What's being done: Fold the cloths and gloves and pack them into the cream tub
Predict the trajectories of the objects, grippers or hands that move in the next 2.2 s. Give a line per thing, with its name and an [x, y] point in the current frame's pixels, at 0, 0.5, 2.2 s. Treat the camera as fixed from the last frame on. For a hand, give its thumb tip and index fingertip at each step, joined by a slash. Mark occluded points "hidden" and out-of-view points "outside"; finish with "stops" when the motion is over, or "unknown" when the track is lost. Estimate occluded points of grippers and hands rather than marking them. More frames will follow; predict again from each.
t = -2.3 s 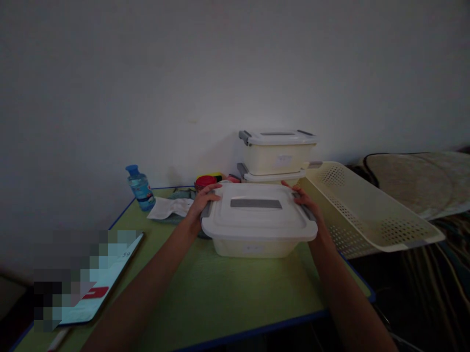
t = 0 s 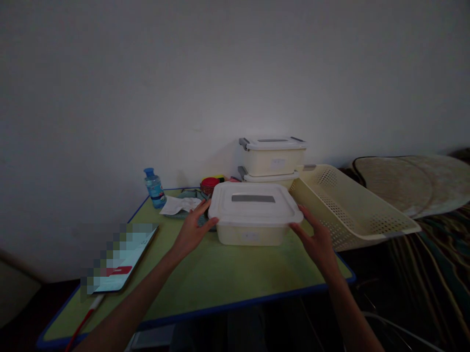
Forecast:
white lid with grey handle: [254, 202] [270, 163] [275, 140]
left hand: [218, 217]/[214, 200] [233, 181]/[228, 166] [253, 141]/[246, 142]
right hand: [289, 222]/[294, 205] [311, 178]/[317, 161] unknown

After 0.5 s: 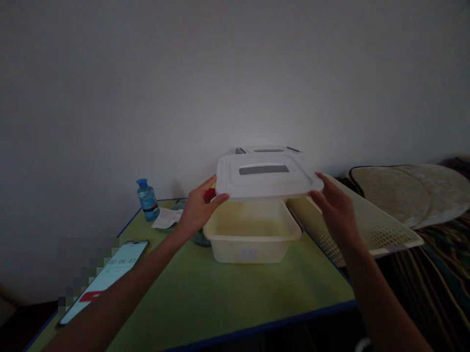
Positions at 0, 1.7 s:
white lid with grey handle: [267, 174] [272, 150]
left hand: [228, 193]/[223, 177] [249, 151]/[242, 151]

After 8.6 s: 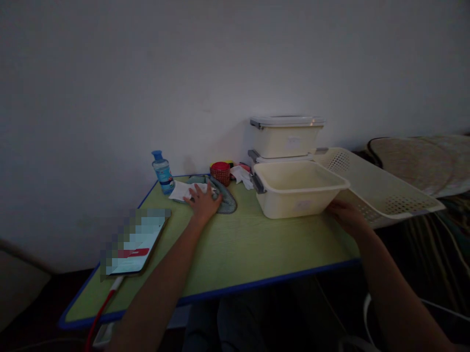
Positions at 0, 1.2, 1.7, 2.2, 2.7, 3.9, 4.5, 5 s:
white glove: [184, 192] [212, 201] [209, 199] [206, 198] [211, 187] [180, 197] stops
grey-green cloth: [220, 198] [226, 215] [224, 212] [223, 219] [224, 201] [210, 180] [196, 178] [196, 178]
left hand: [221, 194]/[209, 184] [228, 208]/[221, 204] unknown
right hand: [324, 202]/[322, 201] [226, 204]/[222, 198] [224, 217]/[222, 207] [232, 215]/[230, 211] [230, 196]/[232, 192] [230, 207]/[227, 201] stops

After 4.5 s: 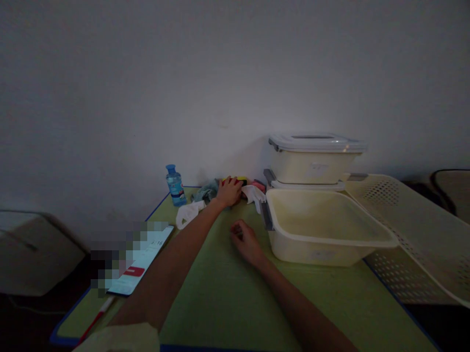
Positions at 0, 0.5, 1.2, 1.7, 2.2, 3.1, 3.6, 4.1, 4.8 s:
red patterned jar: [232, 193] [225, 190] [235, 208] [233, 223] [231, 223] [233, 226] [228, 226] stops
left hand: [241, 190]/[244, 183] [230, 191]/[222, 174] [239, 209]/[236, 194] [240, 230]/[235, 208] [239, 231]/[227, 200] [218, 207]/[231, 211] [222, 214]/[239, 218] [222, 214]/[230, 213] [215, 207]/[228, 211]
right hand: [234, 235]/[232, 230] [233, 234]/[231, 231] [234, 230]/[242, 210] [223, 239]/[236, 209] [224, 234]/[233, 214] [239, 219]/[235, 208] [216, 255]/[240, 203] [220, 250]/[239, 206] [221, 250]/[239, 204]

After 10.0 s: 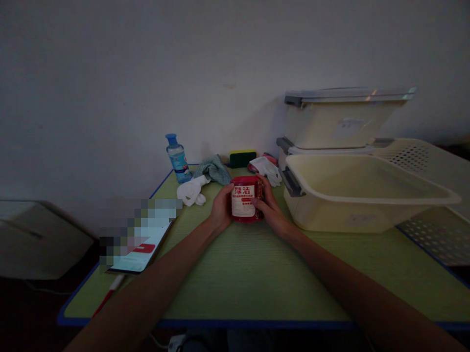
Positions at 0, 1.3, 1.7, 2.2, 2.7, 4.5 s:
left hand: [235, 184]/[243, 183] [239, 196]/[241, 184] [230, 192]/[240, 183] [230, 194]/[239, 185] [232, 187]/[239, 180] [231, 185]/[246, 188]
right hand: [252, 198]/[254, 172] [248, 198]/[254, 170] [240, 222]/[252, 170] [240, 224]/[252, 169] [238, 217]/[254, 169] [243, 230]/[254, 171]

